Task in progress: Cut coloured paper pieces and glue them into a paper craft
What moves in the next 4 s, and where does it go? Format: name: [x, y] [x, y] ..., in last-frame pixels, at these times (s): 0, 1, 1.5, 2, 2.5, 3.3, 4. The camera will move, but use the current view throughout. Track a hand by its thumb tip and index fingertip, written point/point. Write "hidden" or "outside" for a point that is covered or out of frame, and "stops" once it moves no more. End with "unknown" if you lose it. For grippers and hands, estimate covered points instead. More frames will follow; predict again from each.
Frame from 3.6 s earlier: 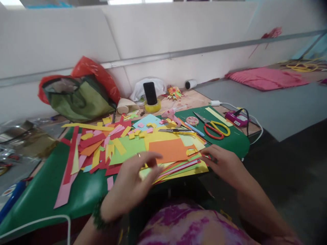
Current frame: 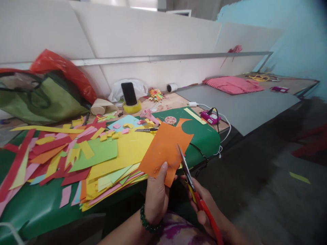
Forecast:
orange paper piece: [166, 152] [165, 155] [165, 158] [164, 160] [164, 160] [163, 162] [163, 165]
red and yellow handled scissors: [194, 190] [196, 191] [197, 192] [200, 192] [201, 193] [202, 196] [205, 197]
left hand: [168, 160]/[159, 152] [168, 165]/[164, 157] [169, 167]/[163, 157] [168, 169]/[165, 161] [165, 168]/[164, 166] [165, 168]/[166, 164] [165, 172]/[166, 168]
right hand: [207, 219]/[177, 176] [209, 215]/[181, 182] [210, 214]/[182, 182] [214, 210]/[185, 185] [213, 213]/[186, 188] [218, 221]/[186, 190] [219, 222]/[190, 193]

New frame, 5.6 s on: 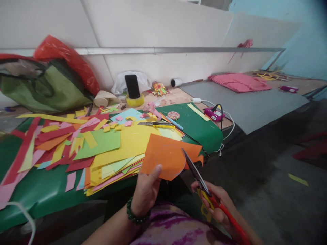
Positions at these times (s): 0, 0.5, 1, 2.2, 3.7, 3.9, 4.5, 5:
orange paper piece: [167, 158] [166, 159] [165, 159] [165, 158] [166, 163] [165, 166] [167, 160] [167, 164]
red and yellow handled scissors: [207, 193] [204, 191] [206, 193] [205, 194] [207, 198] stops
left hand: [161, 161]/[162, 150] [173, 163]/[172, 155] [171, 165]/[170, 161] [175, 166]/[171, 169] [175, 176]/[170, 178] [175, 180]/[172, 179] [169, 169]/[168, 175] [172, 172]/[173, 174]
right hand: [219, 217]/[190, 188] [217, 219]/[189, 185] [222, 218]/[192, 192] [224, 221]/[191, 191] [222, 224]/[192, 196] [226, 229]/[192, 198] [228, 227]/[193, 198] [225, 228]/[191, 198]

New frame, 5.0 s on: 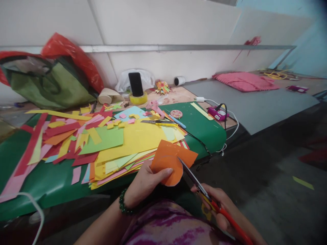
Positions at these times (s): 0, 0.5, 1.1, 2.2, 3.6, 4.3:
orange paper piece: [170, 162] [170, 165] [167, 169] [167, 173] [167, 178] [164, 176]
right hand: [227, 226]/[193, 195] [226, 227]/[191, 197] [224, 224]/[193, 199] [219, 222]/[191, 200] [223, 227]/[190, 203] [221, 226]/[190, 202]

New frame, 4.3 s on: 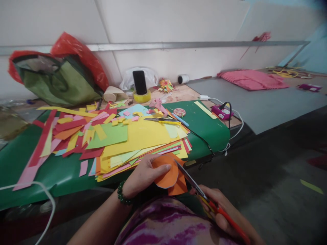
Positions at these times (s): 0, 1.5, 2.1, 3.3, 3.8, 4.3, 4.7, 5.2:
orange paper piece: [167, 171] [166, 180] [166, 182] [167, 191] [155, 171] [140, 129] [137, 131] [137, 131]
red and yellow handled scissors: [205, 198] [207, 203] [206, 205] [213, 201] [206, 149] [202, 120] [199, 118] [193, 116]
left hand: [175, 167]/[175, 168] [176, 178]/[175, 179] [176, 181]/[174, 183] [174, 192]/[172, 194] [156, 170]/[153, 169] [137, 127]/[136, 129] [133, 128]/[134, 119] [89, 105]/[93, 107]
right hand: [222, 221]/[191, 198] [224, 231]/[192, 205] [223, 233]/[191, 205] [217, 218]/[205, 207] unknown

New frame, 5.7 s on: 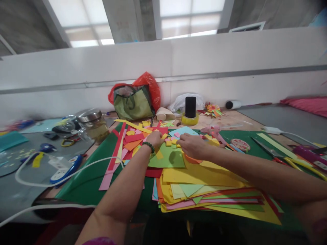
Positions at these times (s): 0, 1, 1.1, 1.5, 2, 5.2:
short yellow paper strip: hidden hidden hidden [173, 139] [143, 118] hidden
right hand: [182, 144]/[181, 145] [189, 134]/[183, 134] [184, 140]/[178, 139] [182, 141]/[181, 143] [184, 140]/[183, 143] [185, 142]/[185, 146]

